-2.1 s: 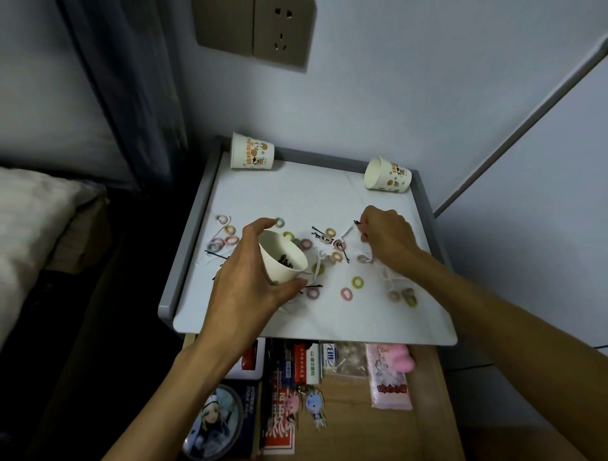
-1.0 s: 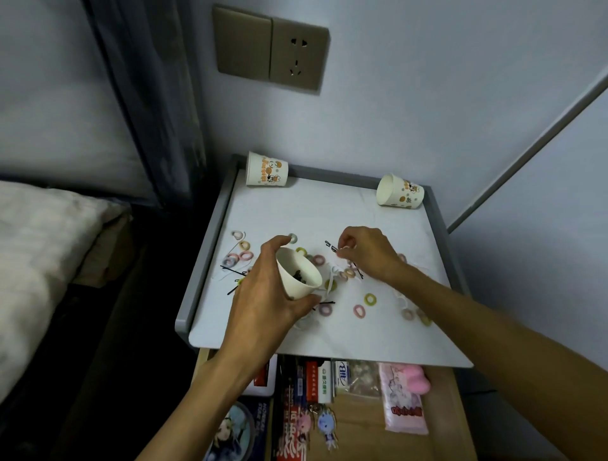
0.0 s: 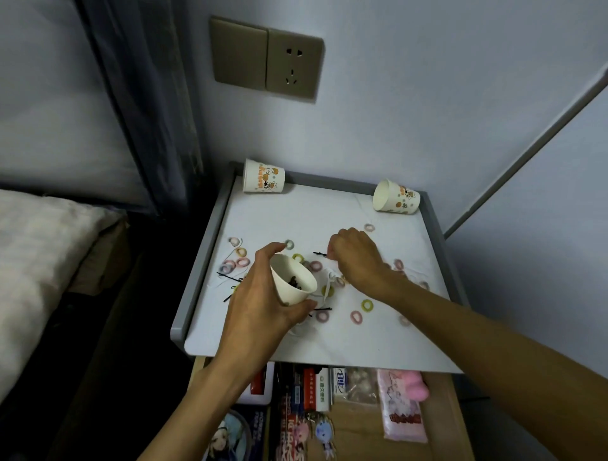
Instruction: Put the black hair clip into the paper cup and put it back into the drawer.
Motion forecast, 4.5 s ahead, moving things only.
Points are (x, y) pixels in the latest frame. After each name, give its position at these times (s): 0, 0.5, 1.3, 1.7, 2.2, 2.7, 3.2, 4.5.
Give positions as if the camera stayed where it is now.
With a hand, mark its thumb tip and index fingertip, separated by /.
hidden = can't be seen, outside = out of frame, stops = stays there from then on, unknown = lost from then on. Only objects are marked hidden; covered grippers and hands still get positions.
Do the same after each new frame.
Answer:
white paper cup: (292, 279) (289, 281) (268, 277) (241, 263) (242, 265) (242, 263) (243, 264) (266, 274)
black hair clips: (322, 255) (280, 265) hidden hidden hidden hidden hidden hidden
black hair clips: hidden hidden hidden hidden (293, 317) (329, 269) (318, 299) (345, 251)
left hand: (313, 307)/(287, 248) (310, 308)/(281, 247) (295, 300)/(260, 241) (271, 284)/(226, 225) (274, 283)/(227, 224) (273, 282)/(228, 224) (274, 281)/(229, 225) (292, 298)/(256, 237)
right hand: (343, 254)/(333, 247) (296, 257)/(293, 256) (362, 255)/(363, 255) (325, 257)/(323, 259) (301, 317)/(294, 316) (330, 277)/(326, 267) (333, 300)/(329, 302) (354, 253)/(348, 256)

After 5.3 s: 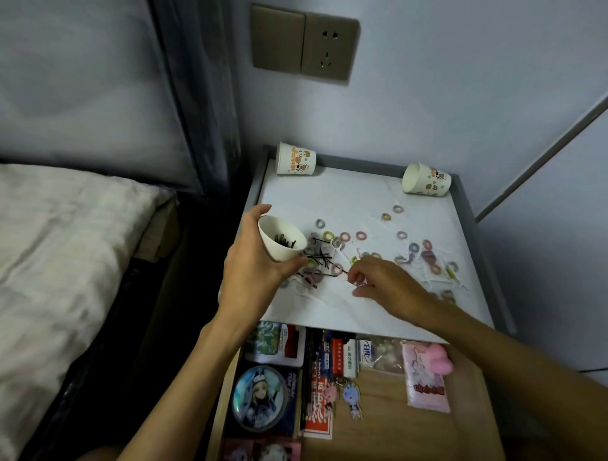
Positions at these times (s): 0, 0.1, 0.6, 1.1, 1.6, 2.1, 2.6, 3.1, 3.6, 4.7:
white paper cup: (282, 239) (283, 237) (269, 229) (271, 230) (278, 234) (298, 246) (285, 239) (284, 239) (281, 235) (254, 224)
black hair clips: (321, 256) (321, 256) (313, 247) (324, 239) (349, 230) (300, 232) hidden hidden hidden hidden
black hair clip: hidden hidden hidden hidden (350, 256) (350, 256) (348, 253) (364, 244) (344, 250) (315, 241)
left hand: (308, 258)/(271, 205) (308, 258)/(273, 204) (298, 247)/(257, 197) (300, 248)/(258, 197) (304, 253)/(265, 201) (320, 267)/(288, 211) (312, 259)/(275, 205) (310, 259)/(275, 205) (308, 256)/(271, 202) (288, 239)/(242, 192)
right hand: (354, 295)/(352, 283) (367, 284)/(364, 274) (326, 253)/(325, 253) (344, 236)/(341, 240) (374, 223)/(366, 229) (310, 225)/(307, 226) (344, 257)/(359, 263) (377, 253)/(373, 255) (347, 257)/(349, 259) (324, 239)/(324, 239)

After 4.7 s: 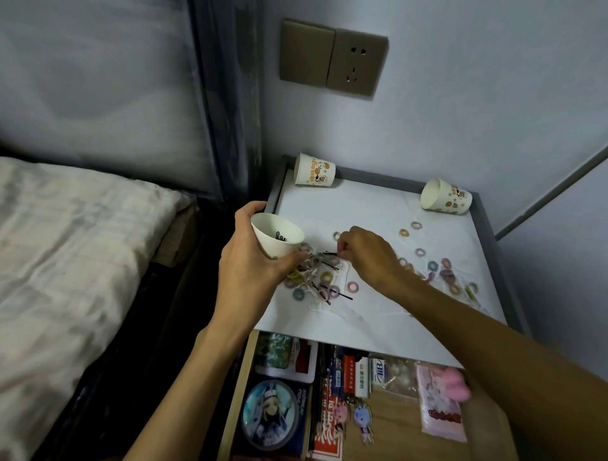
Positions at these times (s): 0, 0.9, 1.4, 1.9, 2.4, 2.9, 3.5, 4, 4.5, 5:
white paper cup: (276, 235) (267, 233) (252, 226) (256, 227) (253, 225) (247, 223) (241, 221) (254, 226) (267, 230) (269, 233)
black hair clips: hidden hidden (306, 253) (306, 253) (299, 252) (290, 253) (277, 267) (286, 192) hidden hidden
bunch of black hair clips: hidden hidden hidden hidden hidden hidden hidden (338, 293) (338, 293) (335, 274)
left hand: (310, 252)/(266, 202) (298, 253)/(256, 200) (285, 245)/(240, 196) (287, 245)/(243, 196) (286, 242)/(241, 193) (280, 239)/(234, 192) (275, 236)/(227, 189) (285, 245)/(241, 196) (296, 251)/(255, 199) (298, 250)/(257, 201)
right hand: (341, 252)/(341, 252) (315, 243)/(312, 233) (319, 246)/(317, 244) (323, 242)/(319, 229) (313, 250)/(306, 242) (306, 247)/(301, 244) (285, 263)/(281, 265) (293, 189)/(288, 190) (324, 253)/(322, 247) (348, 273)/(350, 281)

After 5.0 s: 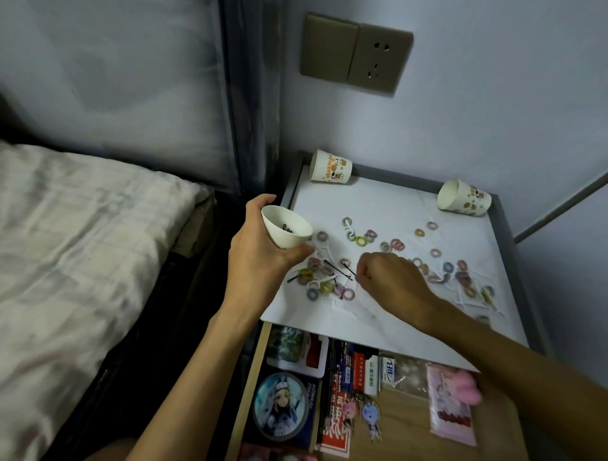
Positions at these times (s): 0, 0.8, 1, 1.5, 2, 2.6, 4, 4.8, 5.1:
bunch of black hair clips: (350, 271) (335, 256) (334, 274) (343, 252) (324, 282) (350, 264) (366, 248) (331, 219) (289, 226)
right hand: (363, 271)/(364, 279) (362, 263)/(356, 264) (341, 279)/(347, 281) (349, 258)/(348, 258) (325, 289)/(328, 288) (354, 270)/(360, 278) (373, 253)/(371, 258) (340, 214)/(336, 216) (282, 210)/(272, 206)

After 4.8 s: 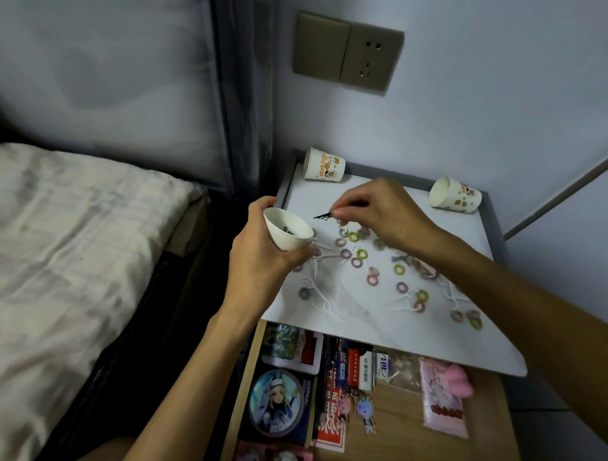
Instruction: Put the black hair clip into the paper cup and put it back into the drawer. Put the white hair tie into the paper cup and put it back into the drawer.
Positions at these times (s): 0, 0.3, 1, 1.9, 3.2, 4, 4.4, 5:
white paper cup: (289, 229) (279, 228) (248, 214) (310, 239) (446, 449) outside outside outside
bunch of black hair clips: (324, 216) (283, 224) hidden hidden hidden hidden hidden hidden
left hand: (317, 249)/(279, 198) (308, 245)/(273, 196) (279, 230)/(237, 184) (340, 266)/(311, 206) (442, 434)/(450, 425) outside (421, 354)/(423, 353) (365, 263)/(368, 261)
right hand: (333, 210)/(329, 212) (275, 207)/(265, 203) (318, 254)/(310, 250) (312, 238)/(308, 236) (520, 374)/(506, 381) (496, 378)/(485, 385) (486, 340)/(476, 335) (445, 203)/(452, 194)

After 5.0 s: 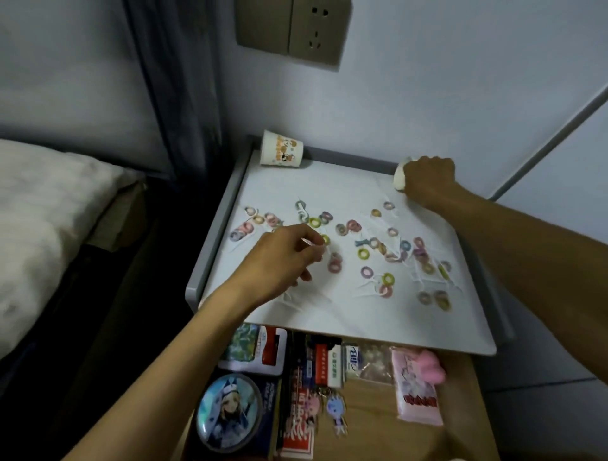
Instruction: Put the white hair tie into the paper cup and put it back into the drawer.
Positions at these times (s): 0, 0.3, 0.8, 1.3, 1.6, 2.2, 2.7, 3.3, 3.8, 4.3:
printed paper cup: (407, 176) (404, 165) (350, 262) (352, 268) (351, 269) (353, 269) (352, 270) (352, 270) (354, 272) (359, 276)
bunch of white floss picks: hidden hidden hidden (440, 271) (434, 271) (431, 270) (451, 268) (440, 276) (455, 250) (462, 264)
left hand: (321, 244)/(325, 242) (324, 252)/(319, 226) (382, 291)/(353, 219) (381, 298)/(354, 229) (380, 298)/(355, 230) (381, 297)/(357, 231) (382, 298)/(359, 232) (382, 297)/(356, 233) (383, 300)/(359, 236) (388, 306)/(366, 242)
right hand: (406, 183)/(413, 174) (418, 178)/(423, 178) (431, 246)/(433, 229) (438, 279)/(449, 281) (429, 277)/(438, 271) (441, 276)/(439, 266) (467, 269)/(457, 263) (436, 277)/(448, 279) (460, 251)/(456, 245) (476, 270)/(452, 252)

